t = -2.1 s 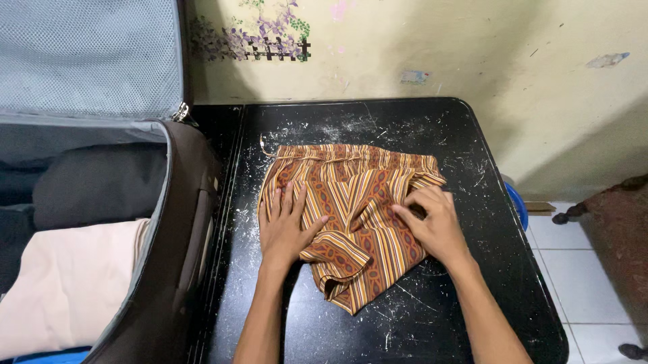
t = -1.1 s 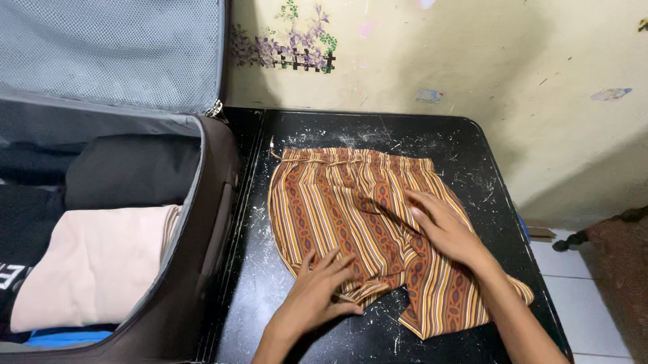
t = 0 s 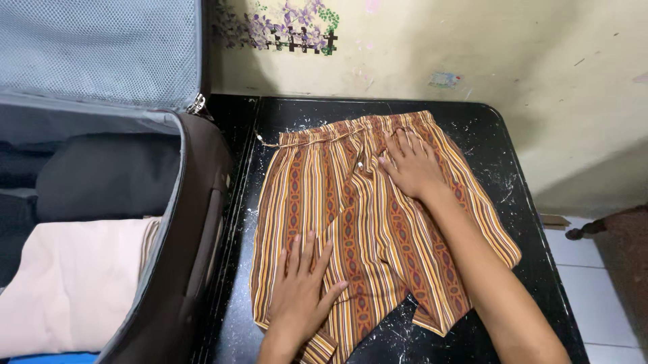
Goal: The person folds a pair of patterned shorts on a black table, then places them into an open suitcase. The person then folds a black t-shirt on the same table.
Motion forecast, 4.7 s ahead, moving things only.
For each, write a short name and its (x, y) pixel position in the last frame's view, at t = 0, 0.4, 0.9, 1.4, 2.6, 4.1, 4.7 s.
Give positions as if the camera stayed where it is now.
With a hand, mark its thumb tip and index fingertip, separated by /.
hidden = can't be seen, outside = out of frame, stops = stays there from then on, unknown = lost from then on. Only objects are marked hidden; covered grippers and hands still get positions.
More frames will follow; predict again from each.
orange and brown striped patterned shorts: (373, 224) (373, 225) (380, 224) (372, 243) (379, 251) (370, 266) (378, 263)
left hand: (350, 281)/(328, 238) (347, 285)/(325, 239) (348, 340)/(344, 331) (305, 360)/(304, 354) (275, 337)/(274, 302) (441, 336)/(486, 336) (353, 254)/(340, 246)
right hand: (384, 160)/(390, 134) (409, 266)/(427, 219) (449, 330)/(455, 318) outside/(498, 360) outside (517, 334)/(508, 312) (495, 281)/(502, 253)

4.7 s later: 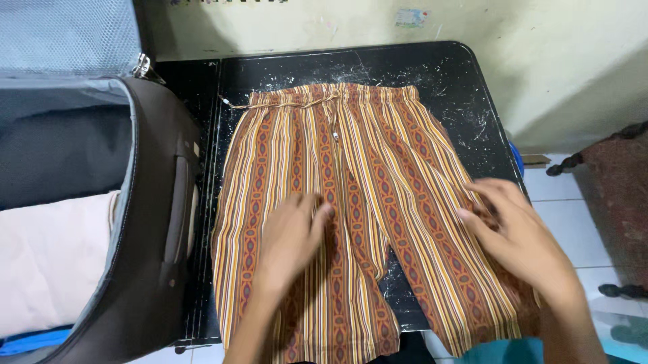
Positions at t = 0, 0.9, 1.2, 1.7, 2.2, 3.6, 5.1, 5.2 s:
orange and brown striped patterned shorts: (352, 214) (351, 176) (350, 176) (350, 177) (359, 178) (351, 189) (356, 192) (359, 189)
left hand: (327, 209)/(315, 204) (305, 139)/(286, 109) (304, 133)/(284, 105) (303, 135)/(282, 106) (359, 265)/(334, 220) (451, 238)/(450, 232) (298, 257)/(268, 226) (307, 261)/(273, 227)
right hand: (465, 217)/(472, 190) (370, 106)/(369, 79) (380, 126)/(390, 104) (419, 180)/(424, 144) (434, 179)/(432, 145) (546, 273)/(543, 261) (374, 133)/(375, 106) (376, 128)/(376, 101)

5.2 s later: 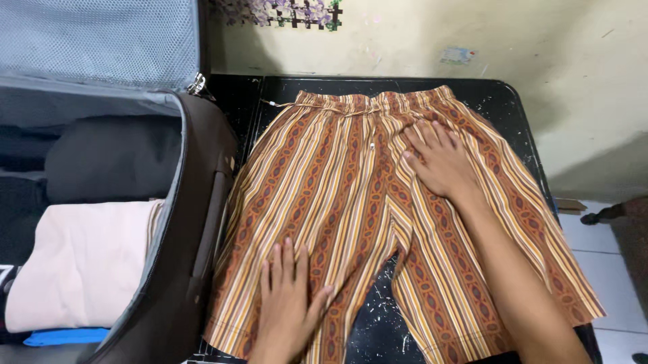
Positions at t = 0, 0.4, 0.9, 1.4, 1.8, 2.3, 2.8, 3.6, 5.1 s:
orange and brown striped patterned shorts: (385, 214) (388, 210) (376, 208) (401, 215) (394, 213) (392, 202) (396, 197) (384, 200) (392, 192)
left hand: (327, 281)/(297, 243) (349, 283)/(315, 244) (368, 292)/(366, 261) (422, 305)/(420, 291) (350, 173)/(325, 150) (347, 145)/(326, 120) (329, 196)/(295, 172) (465, 343)/(466, 323) (389, 177)/(384, 176)
right hand: (407, 155)/(408, 128) (414, 150)/(416, 126) (473, 185)/(480, 154) (494, 194)/(501, 164) (464, 172)/(473, 149) (425, 135)/(429, 111) (422, 141)/(427, 121) (532, 196)/(526, 201) (575, 211)/(574, 206)

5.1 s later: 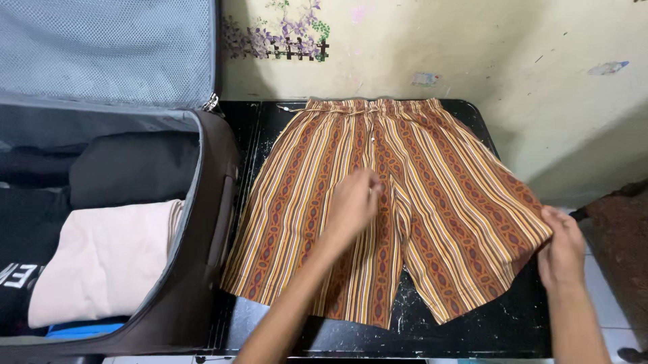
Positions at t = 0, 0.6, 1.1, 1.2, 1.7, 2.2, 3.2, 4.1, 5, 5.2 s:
orange and brown striped patterned shorts: (383, 204) (380, 204) (380, 208) (384, 206) (384, 205) (379, 207) (349, 204) (328, 211) stops
left hand: (378, 187)/(374, 187) (320, 115)/(319, 98) (376, 113)/(363, 96) (379, 121)/(370, 115) (407, 183)/(404, 170) (514, 301)/(479, 242) (402, 263)/(401, 261) (279, 297)/(263, 290) (301, 298)/(290, 283) (305, 291)/(298, 288)
right hand: (547, 213)/(546, 210) (530, 233)/(534, 223) (520, 228)/(532, 216) (519, 227)/(533, 214) (512, 229)/(539, 204) (516, 228)/(509, 187) (450, 139)/(441, 141) (335, 66)/(327, 80) (389, 294)/(402, 275) (399, 288)/(408, 272)

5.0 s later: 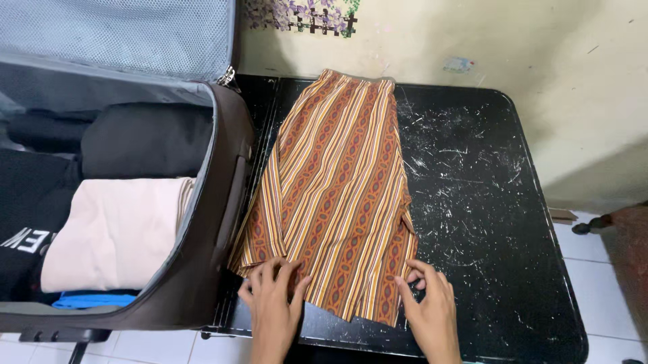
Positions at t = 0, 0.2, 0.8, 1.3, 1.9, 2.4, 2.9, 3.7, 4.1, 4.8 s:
orange and brown striped patterned shorts: (337, 197) (334, 197) (358, 202) (357, 200) (355, 196) (352, 202) (355, 200) (358, 203) stops
left hand: (307, 280)/(297, 265) (312, 274)/(305, 270) (305, 287)/(291, 273) (313, 274)/(302, 261) (270, 298)/(253, 286) (292, 295)/(285, 276) (298, 290)/(288, 274) stops
right hand: (396, 282)/(410, 265) (407, 277)/(416, 262) (399, 301)/(416, 299) (394, 298)/(416, 278) (444, 288)/(457, 269) (429, 236)/(436, 229) (427, 203)/(443, 191) (430, 215)/(444, 203) (439, 247)/(461, 216) (293, 168)/(311, 138)

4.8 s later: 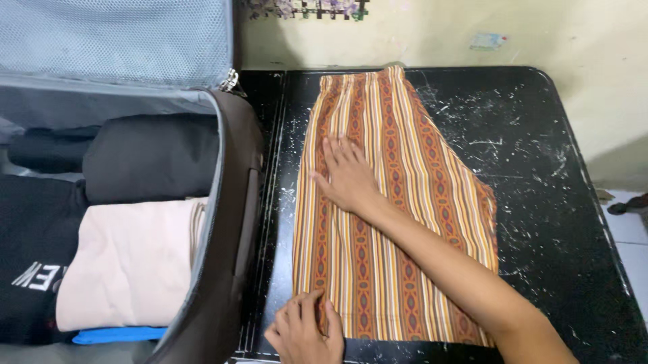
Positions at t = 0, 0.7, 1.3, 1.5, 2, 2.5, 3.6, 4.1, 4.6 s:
left hand: (327, 305)/(318, 291) (337, 309)/(326, 293) (334, 306)/(323, 289) (333, 307)/(321, 291) (329, 303)/(317, 287) (415, 197)/(402, 166) (391, 187)/(368, 157) (338, 194)/(319, 167) (310, 237)/(288, 209)
right hand: (311, 171)/(327, 136) (331, 151)/(350, 118) (364, 109)/(375, 83) (370, 122)/(384, 93) (405, 184)/(417, 145) (420, 181)/(420, 154) (415, 185)/(421, 155) stops

